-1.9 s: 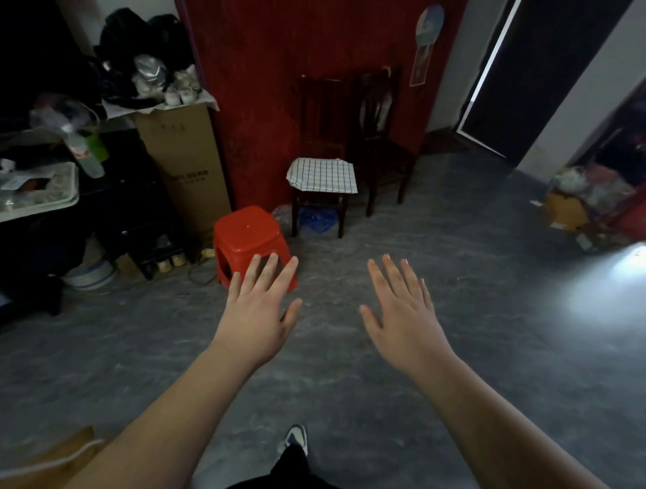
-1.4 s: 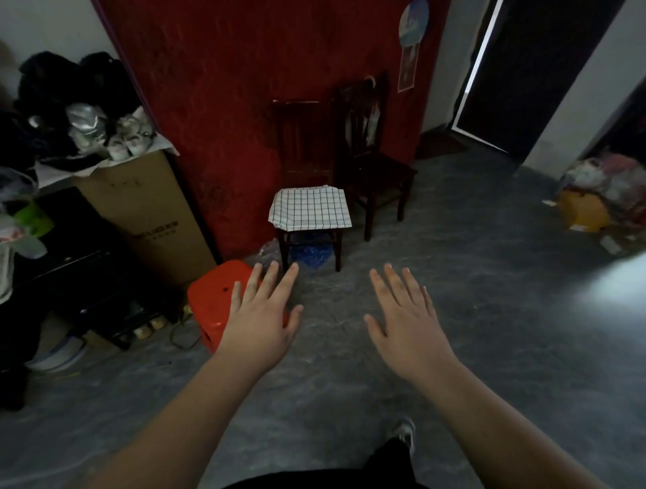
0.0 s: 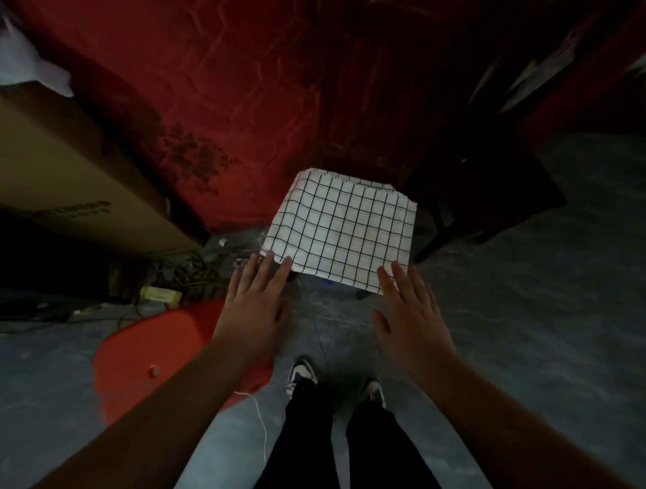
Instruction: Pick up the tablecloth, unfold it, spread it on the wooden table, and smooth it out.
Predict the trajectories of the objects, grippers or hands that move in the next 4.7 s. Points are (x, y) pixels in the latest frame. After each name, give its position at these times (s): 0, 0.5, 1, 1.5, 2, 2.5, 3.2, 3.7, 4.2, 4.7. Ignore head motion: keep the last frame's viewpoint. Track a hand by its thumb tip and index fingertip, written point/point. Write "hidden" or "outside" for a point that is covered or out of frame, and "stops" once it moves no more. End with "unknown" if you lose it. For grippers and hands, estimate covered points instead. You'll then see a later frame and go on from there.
white checkered tablecloth: (343, 228) (343, 228) (344, 226) (336, 232) (122, 422) hidden hidden hidden hidden hidden
left hand: (283, 304)/(285, 254) (315, 283)/(324, 251) (322, 274)/(335, 249) (301, 241)/(313, 197) outside unknown
right hand: (376, 306)/(385, 262) (348, 286)/(353, 253) (369, 284)/(355, 254) (384, 229)/(363, 189) (189, 389)/(69, 391) unknown

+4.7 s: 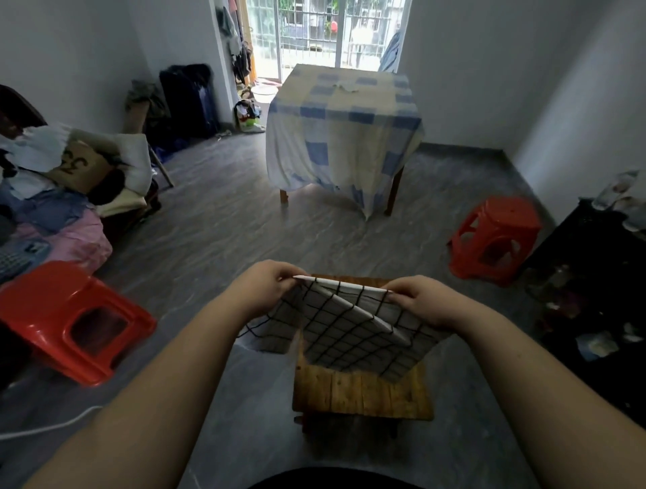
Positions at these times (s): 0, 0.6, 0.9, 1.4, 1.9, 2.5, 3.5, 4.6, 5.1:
white checkered tablecloth: (341, 325) (356, 287) (382, 263) (403, 271) (399, 243) (397, 218) (380, 227) (384, 253) (356, 266)
left hand: (295, 280)/(309, 279) (322, 232)/(326, 236) (352, 221)/(359, 211) (406, 254)/(395, 201) (396, 237)/(378, 193) (344, 179)/(358, 168) (375, 125)/(388, 123) (386, 166)/(389, 166) (356, 165)/(353, 182)
right hand: (387, 295)/(376, 296) (404, 200)/(390, 203) (415, 186)/(406, 191) (438, 187)/(420, 179) (448, 162)/(435, 149) (466, 166)/(464, 153) (401, 159)/(404, 140) (396, 168)/(384, 190) (370, 201)/(369, 208)

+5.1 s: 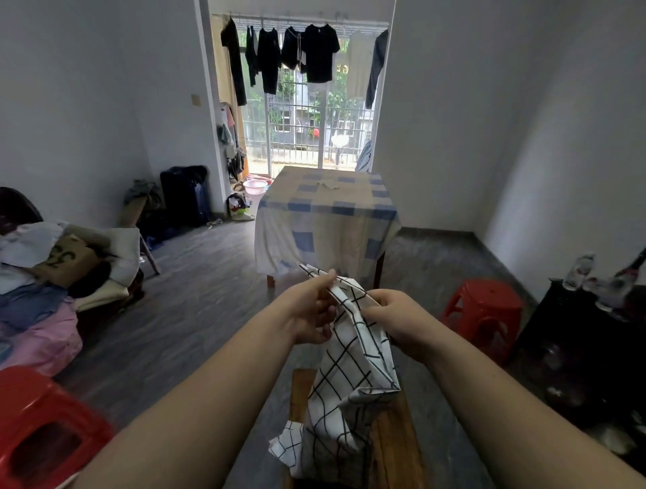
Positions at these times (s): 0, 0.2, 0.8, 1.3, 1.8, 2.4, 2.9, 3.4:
white checkered tablecloth: (345, 383) (336, 389) (316, 359) (336, 314) (344, 297) (354, 270) (352, 223) (361, 207)
left hand: (340, 279)/(338, 296) (339, 279)/(337, 303) (284, 281)/(285, 283) (237, 208)/(245, 209) (262, 187)/(260, 190) (293, 180)/(296, 183) (309, 142)/(312, 143) (312, 138)/(314, 138)
right hand: (354, 314)/(354, 320) (342, 308)/(340, 317) (385, 288)/(376, 287) (446, 245)/(453, 219) (454, 224)/(449, 205) (437, 203)/(428, 196) (441, 168)/(418, 179) (456, 172)/(450, 166)

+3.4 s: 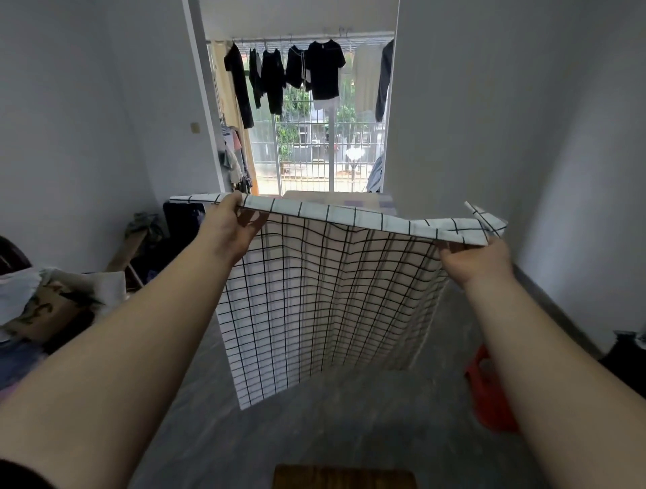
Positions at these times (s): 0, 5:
white checkered tablecloth: (328, 292) outside
left hand: (248, 197)/(250, 196) outside
right hand: (476, 231)/(466, 219) outside

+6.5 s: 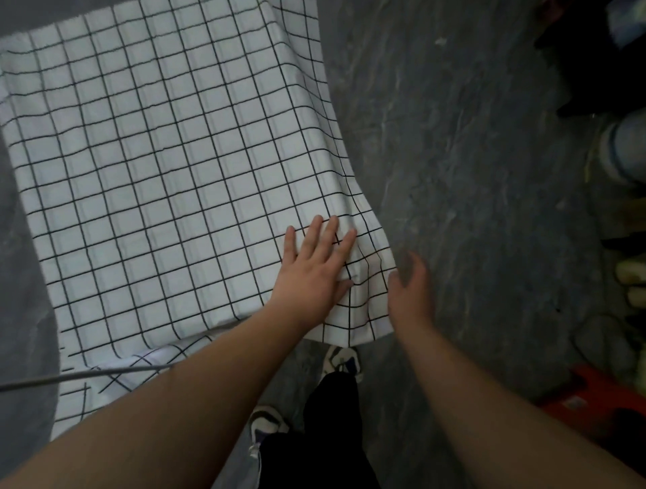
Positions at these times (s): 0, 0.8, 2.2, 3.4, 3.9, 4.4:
white checkered tablecloth: (182, 181) (208, 173) (158, 180) (45, 241) (29, 263) (17, 255)
left hand: (352, 276)/(348, 227) (351, 275)/(350, 231) (340, 279)/(340, 222) (82, 399)/(70, 388) (65, 414)/(69, 412) (62, 428)/(53, 417)
right hand: (392, 274)/(406, 253) (411, 285)/(387, 289) (351, 286)/(368, 229) (100, 379)/(53, 345) (96, 378)/(54, 344) (93, 371)/(48, 344)

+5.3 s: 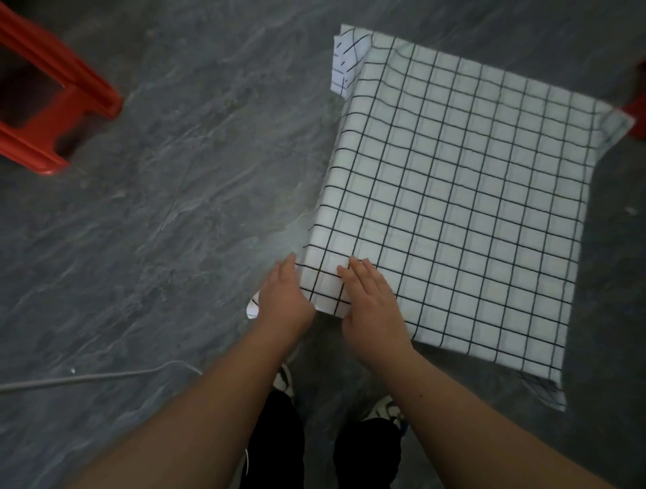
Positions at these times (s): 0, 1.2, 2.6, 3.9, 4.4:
left hand: (307, 297)/(288, 252) (390, 295)/(391, 258) (303, 298)/(327, 252) (311, 312)/(342, 253) (387, 300)/(392, 270)
right hand: (354, 307)/(344, 262) (468, 311)/(483, 282) (544, 382)/(569, 333) (522, 379)/(542, 320) (527, 346)/(526, 310)

